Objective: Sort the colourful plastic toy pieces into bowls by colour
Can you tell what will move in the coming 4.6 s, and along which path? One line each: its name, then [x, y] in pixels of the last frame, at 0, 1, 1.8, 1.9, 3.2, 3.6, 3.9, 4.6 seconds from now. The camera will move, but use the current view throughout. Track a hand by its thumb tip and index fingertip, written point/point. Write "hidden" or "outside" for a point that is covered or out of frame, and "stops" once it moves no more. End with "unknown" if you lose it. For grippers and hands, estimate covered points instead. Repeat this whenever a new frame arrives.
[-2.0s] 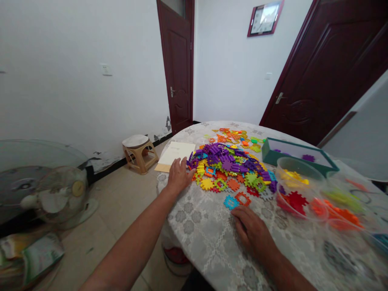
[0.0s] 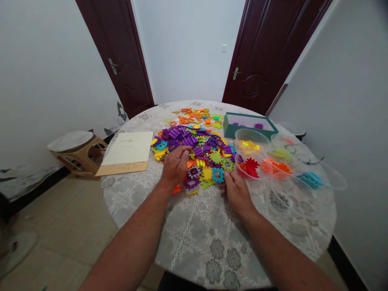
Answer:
solid grey gear: hidden [196, 171] hidden hidden hidden [208, 177] [214, 177] [290, 181]
purple square frame piece: [193, 173] [191, 163] hidden hidden [197, 157] [201, 161] [205, 162] [209, 165]
left hand: [187, 152]/[192, 150] [196, 166]/[197, 161] [206, 175]/[209, 168] [207, 178]/[213, 172] [202, 165]/[198, 152] [208, 168]/[203, 154] [210, 168]/[206, 156] [210, 166]/[207, 160]
right hand: [225, 172]/[221, 176] [226, 172]/[222, 176] [214, 171]/[210, 176] [210, 173]/[210, 175] [328, 168]/[327, 163] [217, 180]/[214, 175] [222, 177]/[220, 174] [306, 181]/[297, 179]

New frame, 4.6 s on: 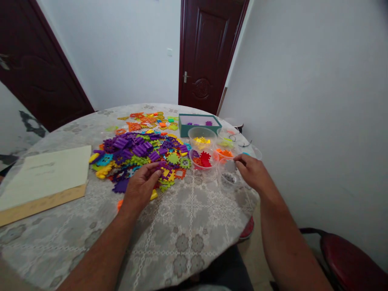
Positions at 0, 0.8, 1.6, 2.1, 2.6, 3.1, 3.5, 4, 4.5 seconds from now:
purple square frame piece: [163, 170] [168, 175] [177, 178] [175, 178] [179, 171] [183, 163] hidden hidden hidden
grey open gear piece: hidden hidden hidden [145, 173] [155, 177] [151, 170] [150, 169] [167, 166] [220, 146]
left hand: [163, 171]/[162, 165] [158, 172]/[161, 168] [156, 183]/[154, 169] [150, 173]/[152, 168] [155, 172]/[157, 169] [151, 171]/[154, 167] [151, 171]/[153, 165] [158, 174]/[160, 164] [121, 165]/[123, 161]
right hand: [238, 162]/[234, 162] [173, 176]/[170, 173] [180, 178]/[176, 176] [178, 177]/[176, 174] unknown

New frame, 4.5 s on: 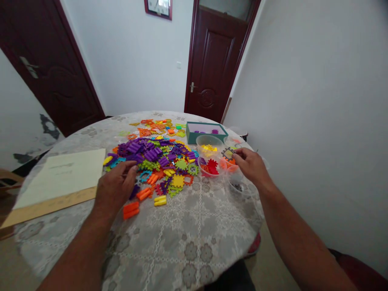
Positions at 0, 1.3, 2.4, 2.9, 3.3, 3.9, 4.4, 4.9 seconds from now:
yellow connector piece: [160, 200] [160, 208] [207, 143] hidden hidden hidden hidden hidden
orange connector piece: [131, 210] [131, 210] [131, 210] [131, 210] [127, 215] [175, 177] hidden hidden
left hand: [136, 168]/[137, 165] [125, 172]/[130, 173] [127, 172]/[131, 173] stops
right hand: [234, 155]/[233, 155] [162, 210]/[156, 204] [208, 141]/[206, 134] [140, 203]/[134, 199] [128, 222]/[124, 212] [171, 181]/[168, 179] [229, 152]/[230, 149] [189, 179]/[183, 173]

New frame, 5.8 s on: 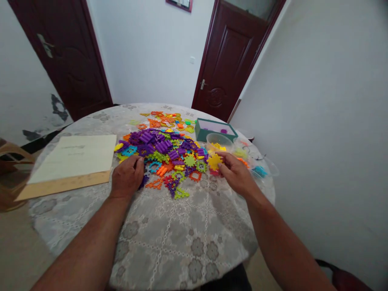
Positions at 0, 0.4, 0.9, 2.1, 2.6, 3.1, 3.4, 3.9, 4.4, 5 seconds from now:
yellow gear: [215, 162] [230, 143] [218, 149] hidden hidden hidden hidden hidden hidden hidden
orange square frame piece: [195, 175] [195, 175] [195, 175] [195, 175] [193, 178] [197, 177] [197, 179] [200, 178] [205, 173] [185, 181]
orange triangle piece: [155, 184] [155, 184] [155, 184] [155, 184] [155, 184] [156, 181] [162, 186] [170, 177] [173, 177] [177, 182]
left hand: [142, 160]/[143, 162] [142, 160]/[143, 162] [142, 160]/[144, 163] [144, 161]/[145, 163] [143, 161]/[145, 164] [158, 182]/[160, 176] [159, 190]/[163, 182] [171, 183]/[175, 167] [176, 182]/[179, 164] [180, 187]/[184, 166]
right hand: [220, 165]/[216, 155] [234, 145]/[232, 139] [226, 144]/[221, 143] [233, 204]/[226, 194] [196, 185]/[195, 183] [198, 184]/[197, 184] [198, 185]/[197, 185] [196, 184]/[198, 173] [204, 178]/[203, 167] [191, 188]/[182, 178]

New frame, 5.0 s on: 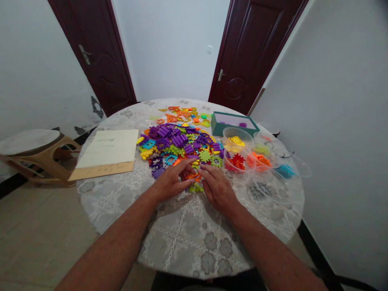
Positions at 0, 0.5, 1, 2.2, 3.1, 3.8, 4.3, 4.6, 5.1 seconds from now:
orange square frame piece: [199, 175] [209, 172] [248, 157] hidden hidden hidden hidden hidden hidden
orange triangle piece: [191, 175] [206, 172] [244, 157] hidden hidden hidden hidden hidden hidden
green triangle piece: [195, 188] [195, 188] [195, 188] [204, 174] [267, 137] hidden hidden hidden hidden
red gear: hidden hidden hidden [191, 182] [189, 165] [199, 178] [239, 161] hidden hidden
purple triangle piece: hidden hidden hidden hidden [201, 185] [201, 185] [201, 185] [200, 185] [204, 174]
left hand: [193, 180]/[198, 160] [191, 187]/[192, 168] [188, 180]/[191, 169] [192, 174]/[194, 167] [187, 168]/[187, 160] [196, 174]/[195, 173] [188, 175]/[194, 169] [189, 177]/[194, 173] [190, 179]/[191, 178]
right hand: [205, 182]/[196, 172] [214, 178]/[210, 170] [251, 162]/[246, 160] [206, 178]/[203, 178] [277, 137]/[275, 135] [204, 179]/[200, 179] [246, 158]/[241, 151] [203, 184]/[203, 178] [208, 176]/[204, 172]

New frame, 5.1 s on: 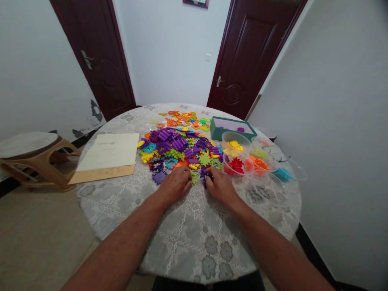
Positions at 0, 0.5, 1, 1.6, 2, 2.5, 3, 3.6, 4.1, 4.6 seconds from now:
purple triangle piece: [205, 177] [201, 180] [200, 184] [210, 180] [232, 121] hidden hidden hidden hidden hidden
green square frame piece: [193, 176] [193, 176] [192, 181] [191, 179] [193, 175] [195, 169] [204, 185] [265, 152] hidden hidden
left hand: [191, 183]/[192, 181] [191, 185]/[190, 183] [196, 190]/[191, 183] [193, 184]/[189, 182] [188, 173]/[187, 175] [191, 174]/[195, 170] [198, 182]/[199, 178] [158, 157]/[159, 153] [150, 158]/[147, 149] [163, 164]/[159, 157]
right hand: [208, 179]/[204, 175] [205, 179]/[204, 178] [203, 183]/[204, 182] [216, 182]/[212, 181] [236, 124]/[234, 118] [214, 163]/[209, 159] [213, 184]/[209, 181] [280, 141]/[277, 137] [192, 185]/[185, 181] [192, 184]/[186, 180]

